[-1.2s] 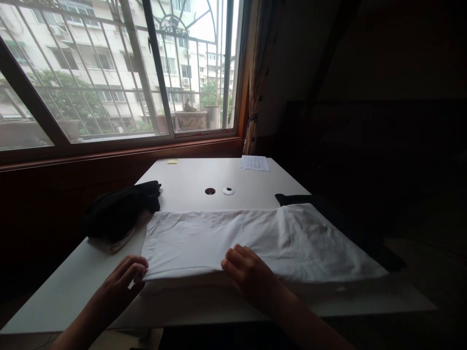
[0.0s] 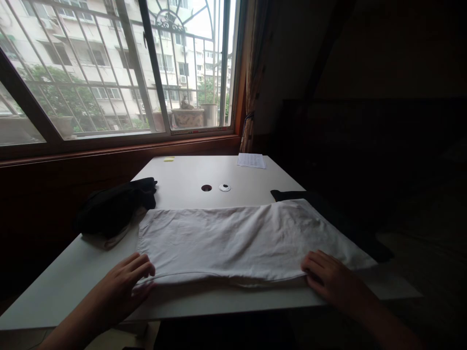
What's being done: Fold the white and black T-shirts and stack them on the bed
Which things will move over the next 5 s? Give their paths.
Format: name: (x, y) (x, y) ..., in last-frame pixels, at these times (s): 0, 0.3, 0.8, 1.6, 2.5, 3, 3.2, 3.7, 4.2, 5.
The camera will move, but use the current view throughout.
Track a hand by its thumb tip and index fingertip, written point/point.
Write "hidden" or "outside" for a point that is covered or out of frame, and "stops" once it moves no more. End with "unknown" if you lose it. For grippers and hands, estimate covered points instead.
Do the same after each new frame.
left hand: (153, 280)/(153, 282) (217, 279)/(219, 275) (235, 274)/(233, 280) (235, 276)/(229, 285) (231, 279)/(226, 287) (185, 228)/(188, 216) (169, 218)/(170, 213) (164, 213)/(162, 211) (159, 211)/(156, 212) (181, 224)/(181, 211)
right hand: (312, 273)/(306, 276) (334, 273)/(325, 267) (365, 261)/(369, 257) (366, 258)/(379, 254) (373, 263)/(372, 252) (362, 261)/(367, 256) (362, 259)/(365, 253) (302, 200)/(305, 202) (307, 196)/(310, 199) (275, 214)/(271, 203)

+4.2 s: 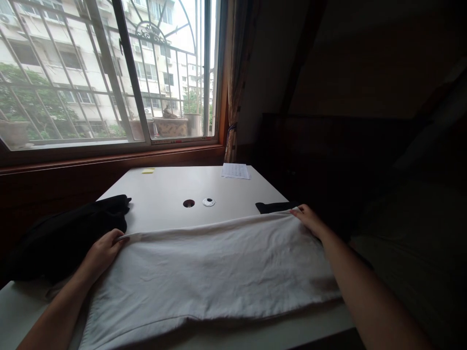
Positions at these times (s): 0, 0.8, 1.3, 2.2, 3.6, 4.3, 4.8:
white T-shirt: (217, 269) (217, 271) (219, 271) (227, 272) (226, 268) stops
left hand: (130, 238)/(126, 239) (157, 252)/(159, 234) (151, 249)/(150, 232) (251, 246)/(244, 228) (146, 244)/(147, 231) (142, 244)/(144, 233) (132, 245)/(137, 235)
right hand: (290, 209)/(294, 212) (262, 231)/(257, 218) (285, 220)/(283, 212) (287, 221)/(283, 212) (290, 220)/(285, 216) stops

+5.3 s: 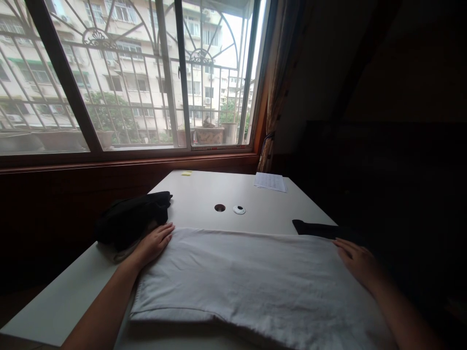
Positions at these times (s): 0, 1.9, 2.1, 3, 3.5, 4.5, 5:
white T-shirt: (250, 281) (248, 278) (249, 280) (227, 279) (189, 281) (228, 268) (230, 273)
left hand: (172, 235)/(175, 228) (171, 236)/(174, 228) (170, 236)/(174, 227) (162, 229)/(167, 224) (162, 232)/(168, 230) (176, 239)/(181, 234) (184, 239)/(186, 234)
right hand: (340, 248)/(333, 242) (343, 247)/(344, 246) (356, 259)/(367, 271) (295, 227)/(293, 222) (198, 287)/(192, 268) (220, 313)/(213, 288) outside/(200, 327)

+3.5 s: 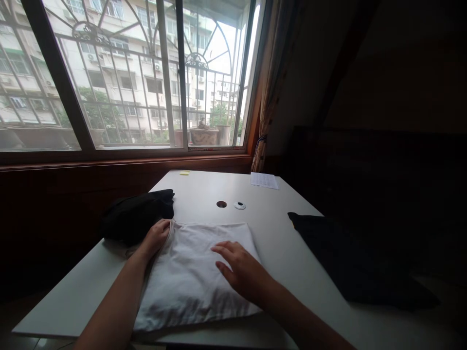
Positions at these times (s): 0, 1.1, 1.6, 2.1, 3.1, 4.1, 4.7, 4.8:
white T-shirt: (203, 269) (236, 257) (239, 262) (239, 264) (239, 264) (237, 254) (231, 269) (231, 264)
left hand: (173, 227)/(176, 225) (188, 232)/(190, 228) (195, 231)/(195, 227) (194, 230)/(194, 226) (197, 233)/(197, 226) (191, 223)/(190, 218) (196, 227)/(200, 218) (208, 235)/(211, 223)
right hand: (219, 268)/(210, 253) (238, 290)/(229, 271) (235, 330)/(223, 302) unknown

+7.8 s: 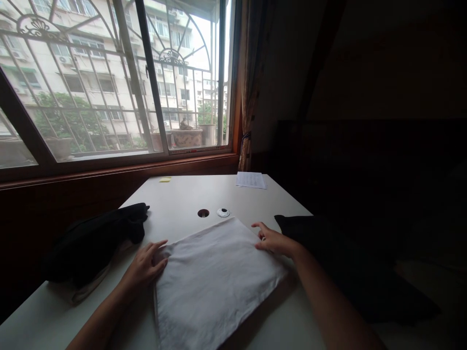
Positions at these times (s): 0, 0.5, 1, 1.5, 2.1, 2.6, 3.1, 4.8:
white T-shirt: (215, 274) (217, 273) (219, 273) (214, 276) (214, 275) (213, 273) (236, 272) (352, 268)
left hand: (166, 258)/(167, 243) (168, 257)/(168, 245) (166, 264)/(170, 252) (162, 306)/(177, 273) (171, 258)/(173, 241) (183, 261)/(180, 244) (207, 289)/(207, 253) (288, 225)/(278, 207)
right hand: (258, 246)/(251, 228) (268, 254)/(260, 236) (255, 228)/(264, 215) (245, 234)/(250, 217) (237, 250)/(238, 228) (247, 283)/(244, 253) (274, 280)/(263, 256) unknown

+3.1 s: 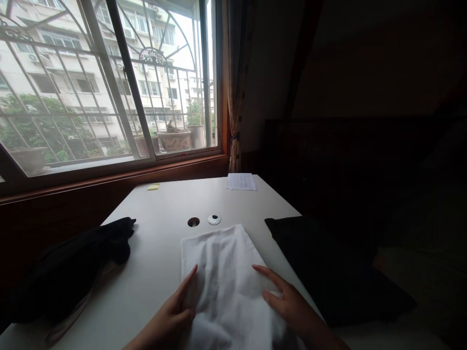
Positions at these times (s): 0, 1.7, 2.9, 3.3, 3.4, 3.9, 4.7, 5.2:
white T-shirt: (226, 287) (337, 272) (337, 267) stops
left hand: (196, 311)/(197, 269) (276, 230)/(267, 211) (296, 237)/(297, 224) (293, 235)/(289, 223) (292, 235)/(288, 223) (288, 232)/(286, 220) (274, 231)/(274, 219) (252, 239)/(249, 226)

